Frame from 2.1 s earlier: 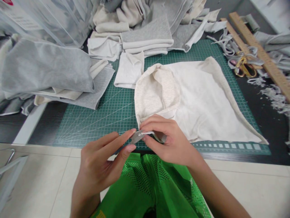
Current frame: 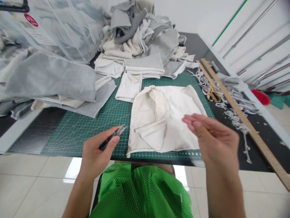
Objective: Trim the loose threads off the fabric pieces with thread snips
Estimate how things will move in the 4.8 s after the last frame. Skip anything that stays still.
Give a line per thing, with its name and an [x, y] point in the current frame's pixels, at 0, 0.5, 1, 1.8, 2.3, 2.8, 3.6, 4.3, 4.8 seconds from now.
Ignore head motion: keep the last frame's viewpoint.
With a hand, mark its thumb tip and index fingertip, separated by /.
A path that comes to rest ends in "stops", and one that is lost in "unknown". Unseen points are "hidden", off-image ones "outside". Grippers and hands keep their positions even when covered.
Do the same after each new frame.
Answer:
blue-handled thread snips: [114, 136] [114, 135] [111, 135] [110, 137] [118, 147] [124, 146] [129, 142] [127, 142] [127, 141]
large cream-white fabric piece: [167, 120] [167, 120] [167, 120] [169, 121] [170, 119] [171, 117] stops
left hand: [117, 136]/[120, 128] [117, 137]/[119, 127] [114, 136]/[116, 126] [114, 137]/[116, 128] [122, 148]/[125, 135] [125, 148]/[127, 135] [128, 146]/[131, 134] [125, 145]/[130, 135] [125, 145]/[130, 134]
right hand: [196, 120]/[198, 114] [254, 120]/[244, 110] unknown

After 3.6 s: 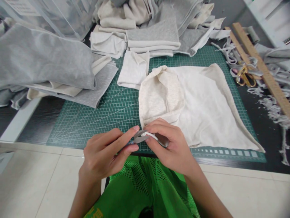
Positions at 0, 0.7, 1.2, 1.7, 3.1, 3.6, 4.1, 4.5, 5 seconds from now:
large cream-white fabric piece: [190, 108] [191, 107] [191, 107] [192, 107] [192, 108] [187, 104] [185, 102] stops
left hand: [134, 143]/[136, 130] [131, 142]/[136, 130] [130, 140]/[136, 129] [132, 140]/[139, 132] [131, 144]/[135, 132] [129, 141]/[134, 130] [131, 139]/[135, 132] [130, 143]/[136, 133] [128, 144]/[135, 132]
right hand: [145, 137]/[140, 140] [145, 137]/[140, 140] [145, 136]/[141, 139] [146, 134]/[143, 138] [147, 134]/[141, 136] [147, 134]/[142, 134] stops

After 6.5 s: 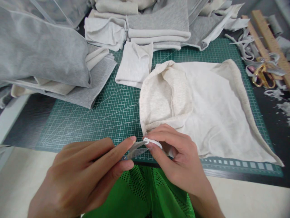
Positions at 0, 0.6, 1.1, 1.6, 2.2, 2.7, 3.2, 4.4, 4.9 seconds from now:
left hand: [122, 160]/[134, 141] [122, 162]/[135, 142] [126, 153]/[140, 139] [120, 156]/[135, 141] [123, 155]/[138, 141] [123, 151]/[138, 141] [121, 155]/[136, 141] [121, 158]/[134, 140] unknown

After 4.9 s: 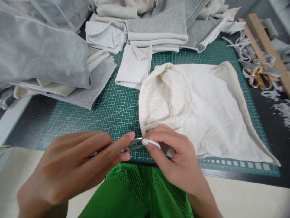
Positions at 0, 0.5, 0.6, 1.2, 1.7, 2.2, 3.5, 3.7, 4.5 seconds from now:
blue-handled thread snips: [128, 148] [129, 146] [130, 145] [132, 144] [134, 144] [131, 145] stops

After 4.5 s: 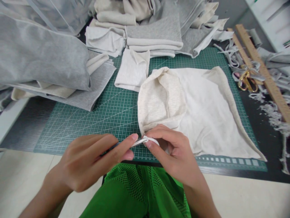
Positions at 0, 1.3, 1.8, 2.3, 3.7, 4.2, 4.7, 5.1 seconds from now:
blue-handled thread snips: [131, 145] [136, 142] [137, 138] hidden hidden outside outside [148, 69]
large cream-white fabric piece: [191, 113] [196, 115] [195, 115] [195, 114] [194, 123] [197, 122] [200, 121] [204, 120]
left hand: [124, 152]/[134, 140] [136, 142]/[145, 141] [139, 141]/[139, 145] unknown
right hand: [147, 141]/[142, 142] [147, 143]/[139, 144] [146, 143]/[136, 140] [147, 143]/[136, 145] [145, 146]/[140, 148] unknown

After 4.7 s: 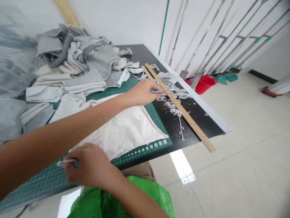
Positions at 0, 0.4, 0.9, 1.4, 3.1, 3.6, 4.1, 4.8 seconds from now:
blue-handled thread snips: [160, 91] [27, 115] [46, 140] [51, 155] hidden hidden [51, 157] [55, 153]
large cream-white fabric piece: [111, 128] [108, 127] [81, 128] [79, 126] [85, 124] stops
left hand: [163, 95]/[163, 96] [47, 115]/[67, 120] [37, 141]/[67, 141] [50, 158]/[66, 148] unknown

